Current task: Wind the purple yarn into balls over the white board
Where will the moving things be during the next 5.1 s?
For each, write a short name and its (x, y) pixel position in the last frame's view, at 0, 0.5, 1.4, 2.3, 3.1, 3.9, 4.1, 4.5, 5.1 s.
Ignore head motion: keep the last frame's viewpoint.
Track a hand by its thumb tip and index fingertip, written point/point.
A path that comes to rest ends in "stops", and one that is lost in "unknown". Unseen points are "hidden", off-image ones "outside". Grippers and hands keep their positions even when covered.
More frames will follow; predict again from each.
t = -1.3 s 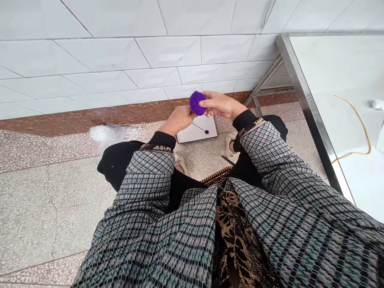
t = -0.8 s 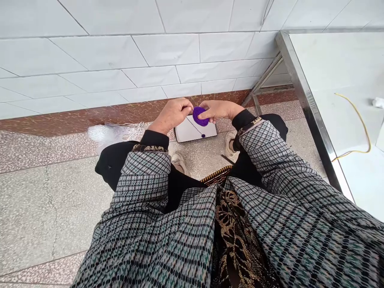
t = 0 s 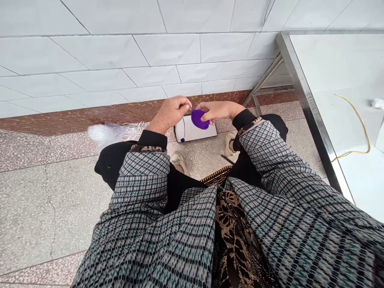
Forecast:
large purple yarn ball: (200, 119) (203, 94) (202, 98) (205, 93) (202, 101) (204, 121) (204, 98) (209, 89) (201, 116)
small purple yarn ball: (182, 140) (179, 140) (197, 136) (199, 137) (196, 137) (198, 136) (199, 137) (197, 135) (199, 132)
left hand: (187, 108)/(191, 111) (201, 121)/(202, 126) (198, 118)/(200, 123) (199, 118)/(200, 123) (197, 112)/(196, 114) (190, 107)/(194, 111) (190, 109)/(191, 113) (200, 125)/(198, 129) (191, 113)/(193, 117)
right hand: (199, 123)/(196, 114) (197, 93)/(202, 90) (196, 98)/(201, 92) (200, 92)/(204, 89) (193, 104)/(200, 102) (197, 125)/(199, 120) (197, 93)/(201, 97) (203, 85)/(207, 86) (197, 119)/(194, 111)

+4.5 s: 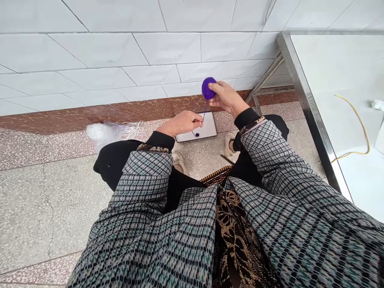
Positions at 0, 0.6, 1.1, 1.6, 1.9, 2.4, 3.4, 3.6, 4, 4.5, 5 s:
large purple yarn ball: (209, 89) (201, 116) (205, 105) (200, 93) (206, 97) (200, 114) (201, 90) (204, 97) (202, 114) (203, 97) (201, 106)
small purple yarn ball: (197, 134) (199, 132) (208, 132) (202, 136) (194, 136) (189, 137) (201, 135) (199, 136) stops
left hand: (200, 125)/(198, 129) (191, 112)/(193, 116) (195, 116)/(197, 120) (195, 113)/(196, 117) (197, 118)/(198, 123) (192, 108)/(194, 112) (195, 112)/(196, 116) (199, 119)/(200, 123) (190, 108)/(193, 111) (199, 118)/(201, 122) (195, 111)/(198, 114)
right hand: (203, 84)/(207, 86) (196, 119)/(194, 110) (204, 110)/(204, 102) (190, 92)/(198, 93) (201, 97)/(206, 91) (194, 115)/(196, 110) (190, 91)/(199, 91) (199, 97)/(206, 92) (198, 120)/(200, 113) (194, 94)/(203, 92) (194, 111)/(199, 104)

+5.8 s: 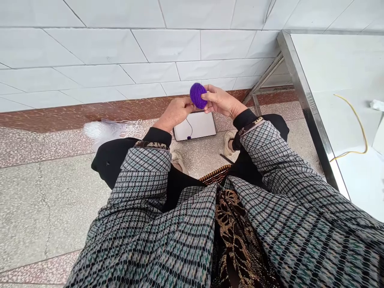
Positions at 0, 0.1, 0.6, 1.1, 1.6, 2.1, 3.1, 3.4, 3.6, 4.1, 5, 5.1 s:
large purple yarn ball: (199, 95) (201, 91) (199, 112) (204, 95) (198, 106) (203, 111) (198, 107) (203, 107) (205, 115) (198, 116) (197, 115) (198, 110)
small purple yarn ball: (189, 138) (187, 138) (181, 138) (180, 138) (179, 136) (176, 130) (191, 135) (194, 136) (197, 137) (193, 134) (190, 125) (191, 125)
left hand: (194, 107)/(196, 111) (198, 113)/(200, 117) (186, 101)/(189, 104) (200, 117)/(201, 121) (190, 103)/(191, 106) (194, 109)/(197, 112) (194, 131)/(194, 135) (196, 132)/(196, 137) (196, 126)/(195, 131) (193, 107)/(194, 112) (186, 105)/(189, 110) (188, 104)/(190, 110)
right hand: (194, 95)/(199, 92) (195, 92)/(202, 89) (197, 118)/(198, 107) (198, 99)/(205, 90) (193, 109)/(197, 101) (200, 117)/(202, 106) (194, 110)/(198, 108) (200, 108)/(203, 108) (202, 118)/(204, 112) (198, 119)/(192, 113) (193, 116)/(193, 113) (195, 109)/(193, 109)

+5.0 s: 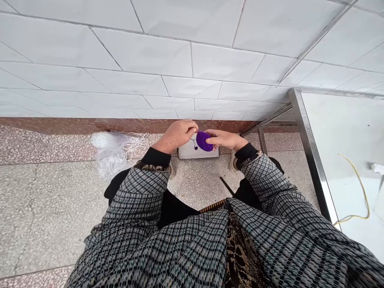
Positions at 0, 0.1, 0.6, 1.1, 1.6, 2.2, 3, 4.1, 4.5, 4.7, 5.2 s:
large purple yarn ball: (205, 141) (207, 137) (217, 119) (209, 133) (207, 139) (213, 126) (215, 121) (210, 137) (211, 145) (212, 142) (212, 141)
small purple yarn ball: (196, 148) (197, 148) (199, 153) (201, 156) (200, 153) (198, 152) (200, 155) (198, 145) (197, 144) stops
left hand: (195, 129)/(197, 134) (197, 129)/(198, 133) (208, 139)/(208, 144) (202, 126)/(201, 131) (200, 125)/(200, 130) (208, 142)/(205, 146) (208, 135)/(206, 141) (204, 134)/(204, 138) (203, 130)/(203, 135) (203, 130)/(202, 135) (208, 132)/(203, 136)
right hand: (200, 142)/(201, 138) (204, 138)/(201, 134) (211, 117)/(216, 117) (203, 132)/(206, 129) (206, 141)/(202, 133) (210, 129)/(216, 123) (211, 121)/(213, 117) (208, 139)/(210, 130) (214, 150)/(206, 139) (215, 148)/(206, 137) (215, 146)/(207, 135)

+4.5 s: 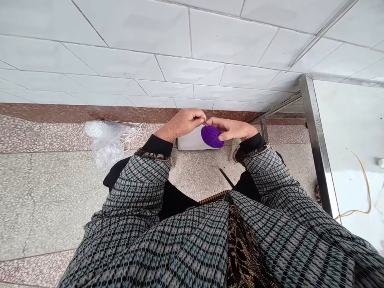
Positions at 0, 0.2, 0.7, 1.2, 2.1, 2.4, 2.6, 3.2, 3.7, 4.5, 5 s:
large purple yarn ball: (212, 136) (212, 134) (213, 132) (213, 124) (217, 134) (225, 116) (226, 100) (225, 96) (209, 129) (212, 115) (209, 124)
small purple yarn ball: (197, 135) (197, 134) (197, 133) (199, 134) (196, 133) (202, 146) (207, 142) (206, 141) (204, 147) (199, 143) (196, 144)
left hand: (203, 120)/(202, 125) (203, 121)/(202, 126) (208, 122)/(203, 126) (206, 114)/(201, 120) (205, 126)/(205, 130) (205, 123)/(206, 127) (206, 121)/(207, 128) (207, 131)/(204, 136) (201, 119)/(201, 124) (206, 121)/(204, 126) (202, 112)/(199, 118)
right hand: (214, 142)/(206, 130) (216, 140)/(206, 128) (216, 138)/(207, 125) (216, 129)/(208, 118) (219, 139)/(212, 129) (229, 116)/(213, 107) (228, 99)/(219, 96) (219, 95)/(224, 94) (211, 136)/(204, 124) (207, 117)/(213, 107) (210, 125)/(206, 115)

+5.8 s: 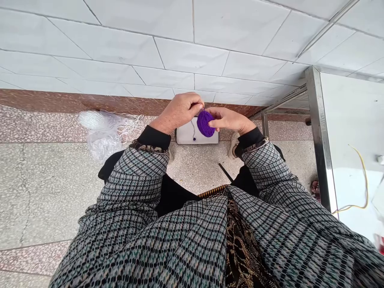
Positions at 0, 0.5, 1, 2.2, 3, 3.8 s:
large purple yarn ball: (206, 123) (208, 120) (211, 122) (223, 99) (226, 86) (231, 84)
small purple yarn ball: (194, 139) (192, 140) (186, 139) hidden (192, 137) (188, 141)
left hand: (200, 106)/(200, 111) (200, 106)/(200, 112) (202, 114)/(203, 120) unknown
right hand: (203, 127)/(202, 119) (206, 120)/(204, 115) (206, 124)/(208, 114) (219, 97)/(215, 97) (222, 87)/(223, 88) (231, 82)/(227, 85)

